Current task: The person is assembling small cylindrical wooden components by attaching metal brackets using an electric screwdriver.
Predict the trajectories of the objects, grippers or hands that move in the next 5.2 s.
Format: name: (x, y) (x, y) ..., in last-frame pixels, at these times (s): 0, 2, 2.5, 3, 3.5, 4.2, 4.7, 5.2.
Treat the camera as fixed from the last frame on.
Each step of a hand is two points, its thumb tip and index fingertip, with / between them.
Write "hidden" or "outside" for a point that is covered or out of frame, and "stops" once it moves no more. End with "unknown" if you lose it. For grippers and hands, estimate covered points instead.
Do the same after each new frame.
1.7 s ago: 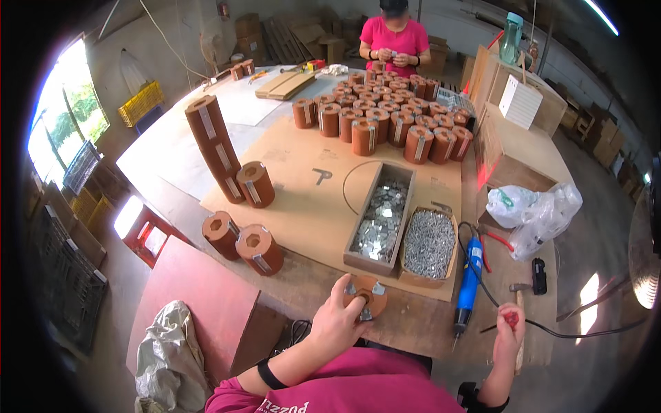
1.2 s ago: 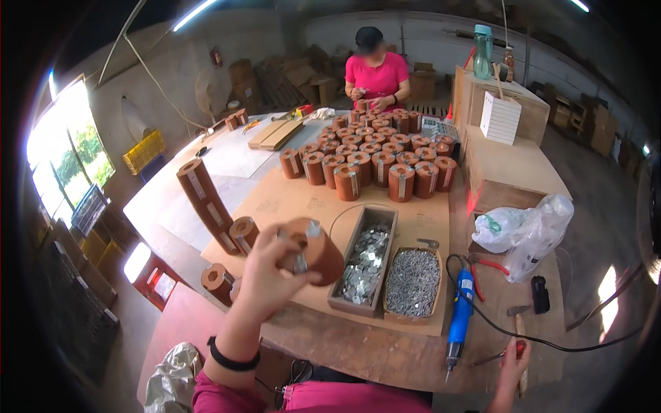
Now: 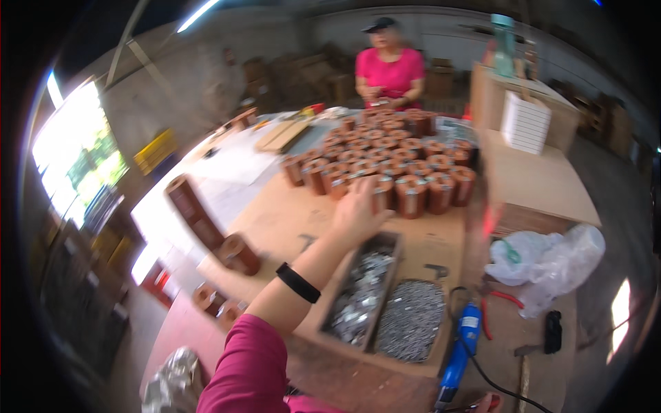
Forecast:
brown wooden cylinder with metal strips: (233, 315) (249, 314) (247, 315) (245, 313) (318, 359) (381, 384) stops
blue electric screwdriver: (461, 351) (461, 351) (461, 351) (460, 350) (462, 351) (485, 377) (464, 375) (458, 373)
left hand: (386, 215)/(371, 178) (258, 328)/(228, 302) (257, 332)/(226, 303) (253, 333)/(236, 313) (319, 385)/(303, 353) (375, 405)/(364, 371) (366, 401)/(361, 369) (355, 310)/(357, 299)
right hand: (487, 395)/(486, 396) (499, 380)/(505, 375) (481, 387)/(484, 385) (444, 375)/(470, 360) (453, 370)/(470, 347) (467, 392)/(482, 370) (462, 375)/(460, 363) (456, 367)/(452, 363)

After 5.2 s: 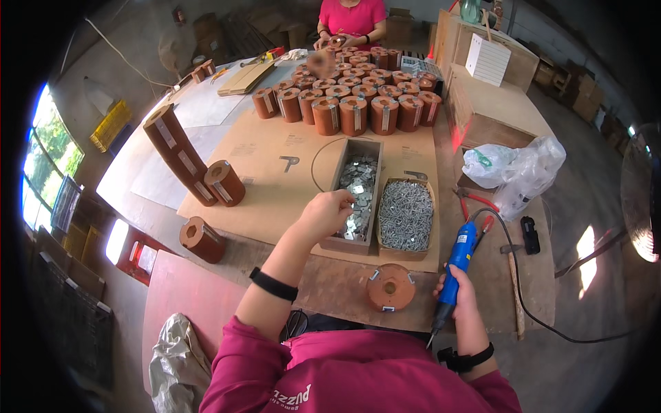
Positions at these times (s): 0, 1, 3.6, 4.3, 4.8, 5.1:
small square metal bracket: hidden hidden (385, 314) (405, 308) (397, 309) (382, 313)
left hand: (351, 214)/(351, 205) (352, 199)/(350, 202) (385, 315)/(388, 298) (205, 238)/(205, 233) (377, 301)/(380, 274) (386, 319)/(391, 292)

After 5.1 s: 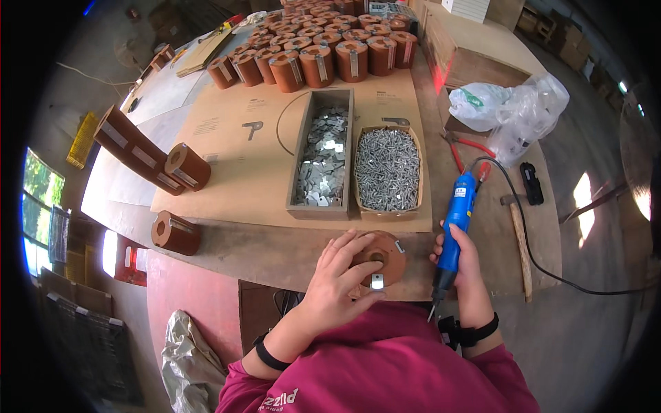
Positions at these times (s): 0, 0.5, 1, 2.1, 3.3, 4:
blue electric screwdriver: (454, 232) (455, 233) (456, 234) (456, 233) (457, 232) (473, 210)
left hand: (378, 296)/(380, 266) (377, 291)/(380, 272) (375, 291)/(380, 273) (376, 291)/(378, 271) (384, 184)/(381, 179) (359, 208)/(363, 198)
right hand: (454, 225)/(444, 223) (455, 226)/(446, 225) (455, 225)/(446, 224) (455, 226)/(446, 224) (452, 226)/(445, 230) (457, 221)/(455, 205)

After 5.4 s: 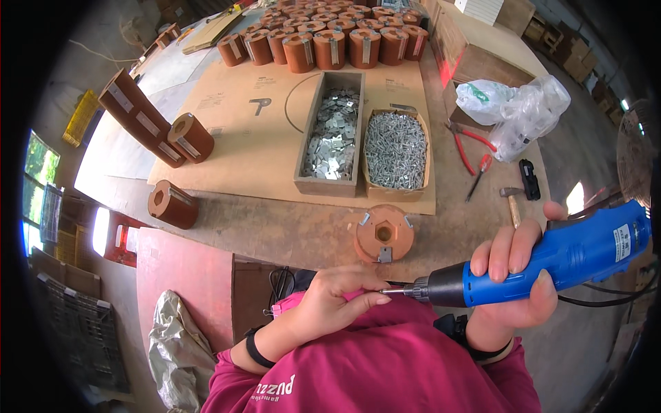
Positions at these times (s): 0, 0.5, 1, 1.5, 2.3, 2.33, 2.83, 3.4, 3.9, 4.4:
blue electric screwdriver: (542, 263) (544, 264) (538, 227) (534, 216) (518, 168) (517, 165) (516, 173) (500, 215) (459, 222) hidden
small silver screw: (383, 291) (394, 261) hidden hidden hidden hidden hidden hidden hidden hidden
left hand: (384, 299)/(383, 289) (393, 272)/(392, 255) (372, 262)/(392, 247) (388, 265)/(392, 237) (395, 262)/(387, 239) (395, 263)/(387, 239) (393, 263)/(385, 239) (384, 265)/(388, 240) stops
right hand: (550, 280)/(550, 189) (531, 280)/(557, 174) (445, 227)/(504, 160) (422, 223)/(470, 166) (401, 211)/(442, 154) (402, 210)/(443, 153) (404, 219)/(444, 153) (489, 211)/(493, 190) (447, 217)/(450, 213) unknown

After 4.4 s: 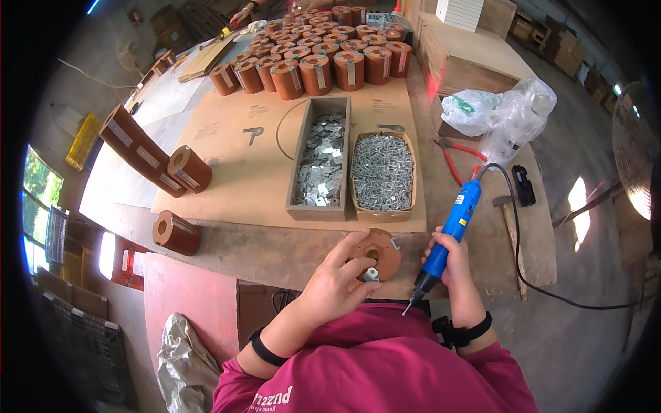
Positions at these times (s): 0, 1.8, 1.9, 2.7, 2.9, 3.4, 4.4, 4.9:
small square metal bracket: (371, 275) (350, 247) (352, 248) (354, 241) stops
small square metal bracket: hidden hidden hidden hidden hidden hidden (336, 190) (356, 233)
left hand: (375, 285)/(374, 262) (372, 282)/(369, 260) (375, 282)/(370, 259) (355, 245)/(325, 190) (311, 162)/(306, 148) (328, 177)/(323, 168) (336, 198)/(339, 185) (359, 275)/(370, 266)

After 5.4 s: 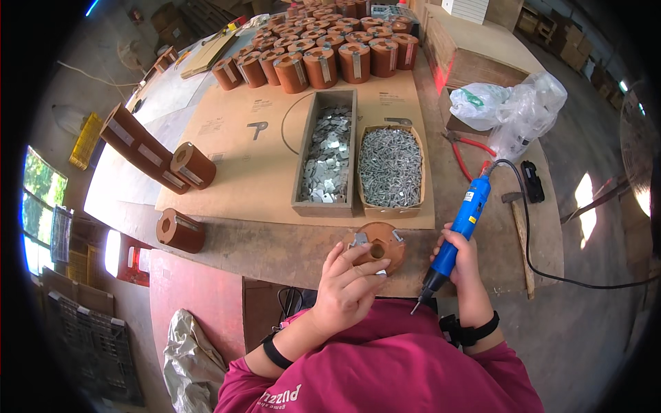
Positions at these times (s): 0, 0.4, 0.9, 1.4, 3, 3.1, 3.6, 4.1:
blue electric screwdriver: (457, 235) (457, 234) (457, 234) (456, 234) hidden hidden (455, 232) (508, 214)
left hand: (375, 282)/(381, 278) (379, 285)/(373, 263) (377, 283)/(378, 266) (379, 283)/(377, 256) (379, 176)/(380, 172) (381, 174)/(382, 169) (379, 167)/(375, 168) (351, 240)/(352, 234)

